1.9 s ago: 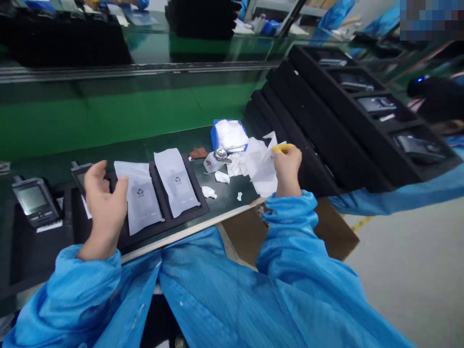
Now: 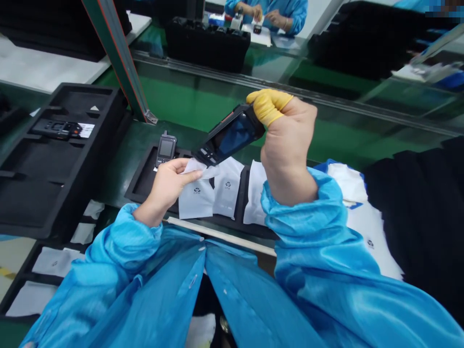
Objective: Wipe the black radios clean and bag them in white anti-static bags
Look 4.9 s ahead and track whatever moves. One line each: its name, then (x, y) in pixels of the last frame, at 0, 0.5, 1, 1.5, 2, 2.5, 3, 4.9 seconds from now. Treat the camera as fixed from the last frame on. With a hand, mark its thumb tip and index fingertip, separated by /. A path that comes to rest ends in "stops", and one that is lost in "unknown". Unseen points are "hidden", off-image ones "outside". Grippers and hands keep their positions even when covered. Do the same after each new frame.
white anti-static bag: (197, 192) (202, 192) (219, 188) (219, 177) (236, 166) (243, 187) (256, 184) hidden
black radio: (230, 136) (225, 155) (237, 143) (246, 148) (248, 149) (278, 148) (265, 157) hidden
left hand: (209, 172)/(198, 168) (209, 160)/(209, 162) (214, 155)/(214, 153) (215, 144)/(211, 140) (231, 142)/(217, 147) (260, 175)/(244, 166) (250, 144)/(249, 149) unknown
right hand: (253, 95)/(245, 98) (228, 112)/(227, 120) (251, 98)/(244, 110) (264, 100)/(253, 112) (263, 112)/(256, 115) (305, 96)/(289, 110) (276, 114)/(270, 119) (364, 225)/(369, 229)

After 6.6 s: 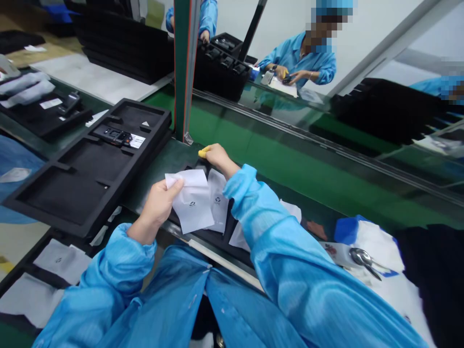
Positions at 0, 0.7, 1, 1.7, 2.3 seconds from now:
white anti-static bag: (191, 200) (208, 201) (218, 205) (237, 217) (253, 212)
black radio: hidden (245, 169) (255, 176) (271, 178) (278, 184)
left hand: (190, 180)/(186, 182) (214, 193)/(203, 190) (219, 193)/(209, 198) (244, 205)/(230, 194) (243, 178)/(237, 182)

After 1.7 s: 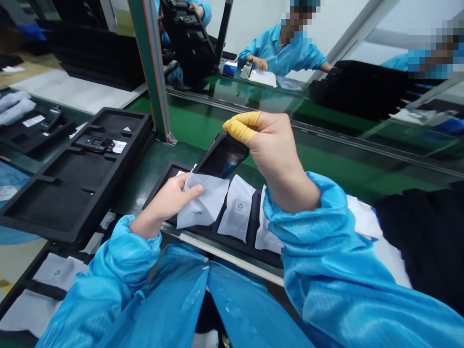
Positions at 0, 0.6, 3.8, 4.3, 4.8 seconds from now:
white anti-static bag: (202, 200) (210, 193) (244, 210) hidden hidden
black foam tray: hidden hidden hidden (256, 197) (228, 205)
black radio: hidden hidden outside (183, 159) (177, 186)
black radio: hidden hidden hidden (228, 180) (210, 199)
black radio: hidden hidden hidden (263, 197) (236, 210)
black radio: hidden hidden hidden (326, 224) (279, 227)
left hand: (210, 189)/(204, 183) (206, 165)/(207, 172) outside (212, 194)/(212, 189) (204, 218)/(201, 230)
right hand: (224, 125)/(222, 130) (215, 139)/(212, 143) unknown

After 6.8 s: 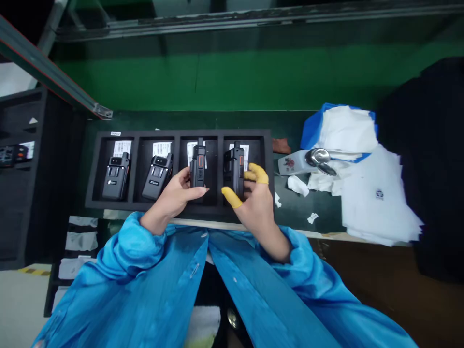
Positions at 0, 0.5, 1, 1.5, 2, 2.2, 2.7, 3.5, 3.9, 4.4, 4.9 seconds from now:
black radio: (116, 177) (116, 177) (116, 177) (116, 177) (116, 177) (116, 177) (116, 177) (118, 174) (105, 174) (117, 176) (115, 180)
black radio: (157, 177) (157, 177) (157, 177) (157, 177) (157, 177) (157, 177) (157, 177) (157, 177) (147, 176) (129, 178) hidden
black radio: (199, 165) (199, 178) (196, 182) (193, 169) (197, 166) (195, 140) stops
black radio: (234, 171) (239, 187) (243, 189) (244, 182) (247, 171) (252, 142) (241, 146) stops
left hand: (209, 191)/(200, 175) (202, 192)/(193, 165) (207, 193)/(195, 167) (193, 196)/(193, 154) (204, 192)/(188, 139) (197, 159)/(191, 131) (186, 162)/(185, 141) (124, 187)/(104, 166) (119, 193)/(115, 168) (123, 194)/(120, 167) (127, 196)/(109, 169)
right hand: (223, 188)/(246, 165) (231, 200)/(242, 184) (234, 201)/(247, 183) (250, 183)/(237, 183) (255, 173)/(244, 163) (250, 149)/(258, 125) (241, 153)/(245, 132) (153, 193)/(167, 174) (140, 200)/(149, 178) (129, 200)/(141, 162) unknown

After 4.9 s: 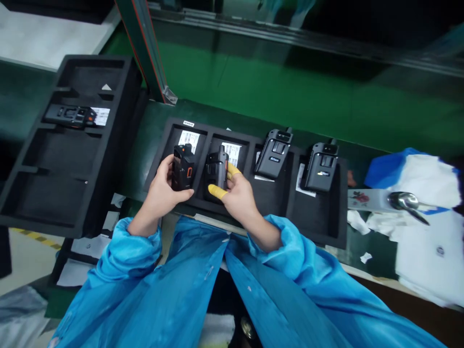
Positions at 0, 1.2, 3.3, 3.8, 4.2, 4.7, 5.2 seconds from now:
black radio: (183, 168) (205, 177) hidden hidden hidden (199, 134) (199, 134)
black radio: hidden (262, 188) (233, 143) stops
small white wiping cloth: hidden hidden (356, 230) (366, 227) (461, 251) (357, 207) (355, 222)
left hand: (194, 189)/(177, 155) (229, 221)/(196, 142) unknown

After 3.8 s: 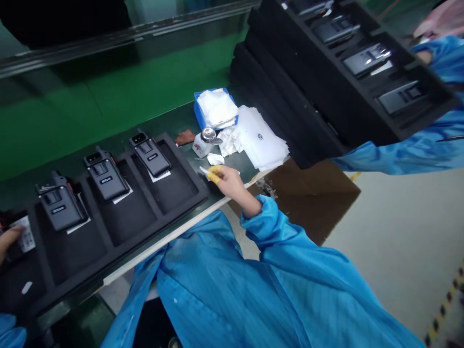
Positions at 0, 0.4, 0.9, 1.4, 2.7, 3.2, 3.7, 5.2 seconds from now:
black radio: hidden hidden outside outside outside outside (16, 228) (101, 248)
small white wiping cloth: (206, 173) (207, 170) (124, 208) (137, 216) (152, 200) (204, 141) (194, 144) (44, 247)
right hand: (203, 175)/(207, 175) (209, 170)/(210, 169) (144, 210)/(135, 211) (147, 194)/(153, 190) (172, 191)/(158, 192) (210, 142)/(202, 140) (195, 146)/(186, 148) (63, 231)/(68, 241)

